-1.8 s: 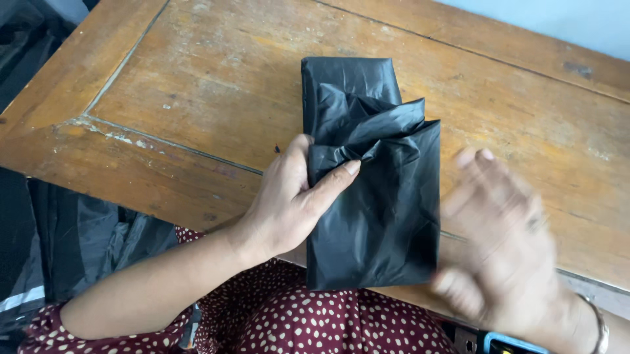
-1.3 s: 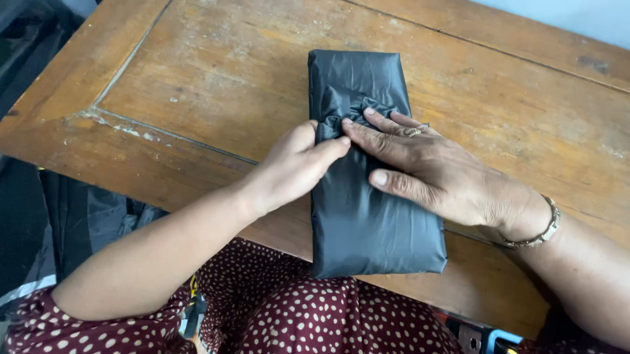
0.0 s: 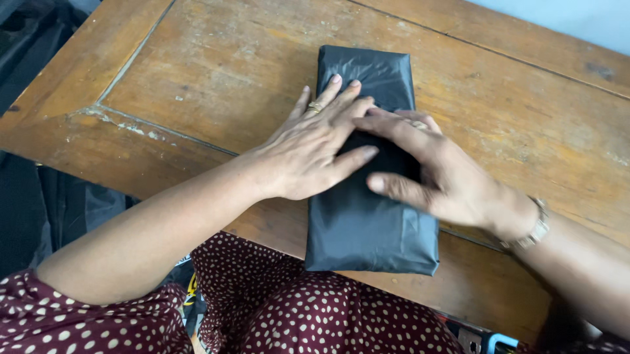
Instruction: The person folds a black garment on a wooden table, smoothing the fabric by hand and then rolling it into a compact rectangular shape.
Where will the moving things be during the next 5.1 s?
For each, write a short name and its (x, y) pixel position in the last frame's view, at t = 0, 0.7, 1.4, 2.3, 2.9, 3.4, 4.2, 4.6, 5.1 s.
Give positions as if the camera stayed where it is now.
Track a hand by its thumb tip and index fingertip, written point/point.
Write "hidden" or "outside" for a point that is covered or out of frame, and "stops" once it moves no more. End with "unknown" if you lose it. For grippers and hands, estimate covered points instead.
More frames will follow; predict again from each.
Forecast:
black nylon garment: (372, 162) (376, 164) (375, 162) (358, 198) (362, 195) (358, 196) (377, 206) stops
left hand: (375, 155)/(369, 104) (374, 152)/(368, 114) (380, 148)/(364, 116) (360, 184)/(350, 154) (363, 168)/(353, 141) (320, 131)/(341, 95) (331, 245)/(353, 198) (329, 241)/(352, 202) (341, 262)/(364, 199)
right hand: (375, 193)/(359, 128) (420, 240)/(417, 190) (420, 207)/(393, 207) (401, 239)/(365, 221) (401, 271)/(369, 256) (410, 283)/(360, 258) (442, 295)/(388, 265) (416, 287)/(412, 239) (438, 281)/(388, 237)

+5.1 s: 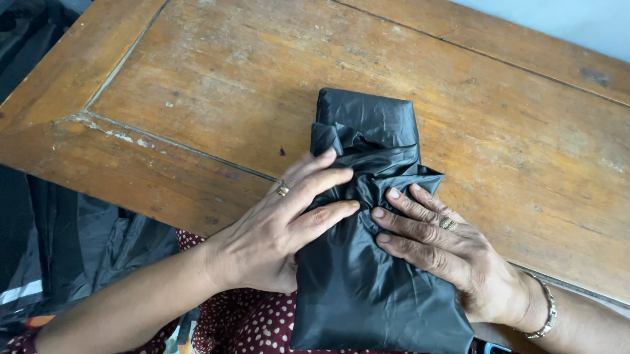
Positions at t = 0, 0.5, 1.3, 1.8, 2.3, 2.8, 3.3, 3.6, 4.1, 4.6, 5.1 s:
black nylon garment: (372, 216) (376, 215) (393, 179) (405, 162) (386, 154) (378, 161) (374, 153) (373, 145) (399, 160) (446, 152) (419, 131)
left hand: (334, 273)/(357, 210) (335, 274)/(363, 220) (366, 237)/(366, 184) (405, 131)/(407, 58) (399, 118)/(361, 103) (390, 118)/(356, 110) (362, 96)/(334, 95) (353, 90)/(320, 75) (342, 62)/(352, 113) (346, 106)/(333, 97) (228, 123)/(209, 69)
right hand: (432, 296)/(382, 248) (423, 301)/(379, 250) (426, 216)/(410, 197) (426, 164)/(396, 143) (415, 145)/(402, 139) (375, 147)/(390, 54) (360, 123)/(364, 85) (361, 139)/(359, 80) (435, 196)/(426, 108) (573, 169)/(561, 119) (565, 219)/(604, 77)

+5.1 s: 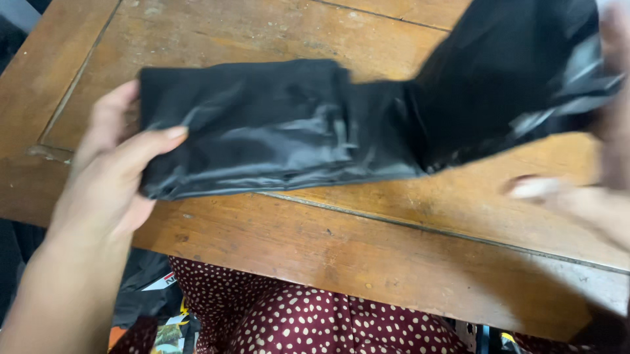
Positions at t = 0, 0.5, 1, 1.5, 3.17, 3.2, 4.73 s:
black nylon garment: (374, 123) (345, 136) (353, 131) (363, 131) (355, 123) (356, 122) (385, 139)
left hand: (180, 139)/(155, 85) (87, 150)/(32, 98) (402, 189)/(405, 93) (380, 156)/(392, 109) (406, 174)/(402, 110) (406, 174)/(402, 108) (412, 182)/(410, 104)
right hand: (531, 193)/(553, 46) (499, 144)/(503, 94) (490, 151)/(490, 131) (571, 113)/(571, 120) (407, 194)/(431, 98) (398, 194)/(417, 101) (527, 95)/(541, 80)

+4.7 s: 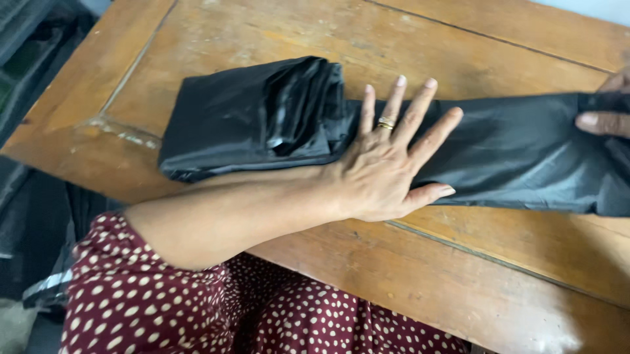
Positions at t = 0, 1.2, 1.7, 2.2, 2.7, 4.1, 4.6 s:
black nylon garment: (423, 152) (414, 154) (409, 147) (321, 131) (375, 130) (426, 131) (393, 135)
left hand: (451, 196)/(460, 118) (273, 169)/(239, 72) (238, 145)/(242, 57) (125, 88)/(97, 85) (124, 114)/(104, 118) (289, 67)/(280, 56) (64, 38)/(169, 27)
right hand: (578, 127)/(594, 113) (464, 183)/(474, 132) (465, 179)/(475, 126) (479, 180)/(492, 128) (519, 152)/(517, 116) (261, 209)/(261, 138) (259, 208)/(258, 152)

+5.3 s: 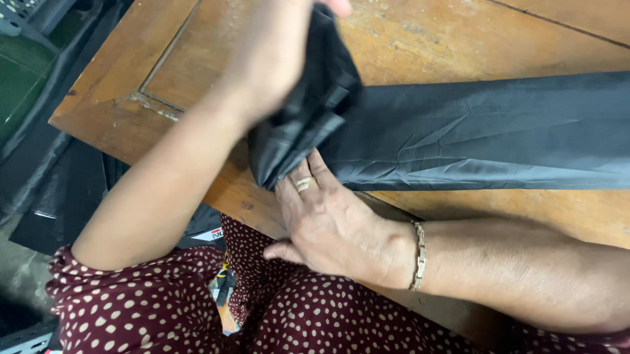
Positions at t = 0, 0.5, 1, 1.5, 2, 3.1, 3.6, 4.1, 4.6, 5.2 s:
black nylon garment: (453, 135) (462, 132) (473, 140) (478, 134) (476, 140) (488, 139) (510, 128) (528, 140) (516, 143) (513, 148)
left hand: (312, 23)/(326, 16) (448, 86)/(391, 84) (449, 97)/(398, 95) (438, 74)/(392, 71) (371, 77)/(336, 103) (392, 87)/(354, 87) (446, 181)/(459, 120) (439, 195)/(469, 140) (442, 195)/(468, 140) (438, 223)/(480, 139)
right hand: (260, 264)/(275, 175) (265, 264)/(298, 204) (273, 285)/(276, 250) (391, 185)/(364, 168) (402, 202)/(385, 185) (397, 205)/(386, 180) (434, 199)/(447, 184) outside outside outside

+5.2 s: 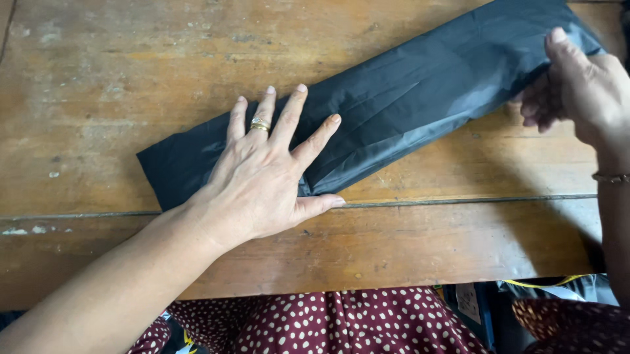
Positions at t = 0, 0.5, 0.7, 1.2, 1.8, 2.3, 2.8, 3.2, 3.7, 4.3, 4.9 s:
black nylon garment: (374, 113) (371, 104) (367, 103) (360, 100) (362, 100) (355, 102) (342, 104) (333, 104) (302, 106) (274, 111) (308, 104)
left hand: (340, 208)/(336, 121) (338, 204)/(334, 118) (336, 202)/(336, 117) (335, 196)/(337, 117) (336, 197)/(339, 119) (336, 199)/(338, 122) (309, 201)/(320, 128) (363, 172)/(324, 112) (290, 165)/(291, 107) (399, 130)/(372, 64) (402, 157)/(383, 90)
right hand: (553, 34)/(529, 103) (512, 17)/(526, 21) (530, 3)/outside (505, 14)/(515, 13) (503, 18)/(508, 7) (486, 37)/(501, 33) (484, 44)/(505, 40) (476, 52)/(519, 43) (456, 59)/(466, 46) (446, 54)/(458, 22) (466, 9)/(494, 15)

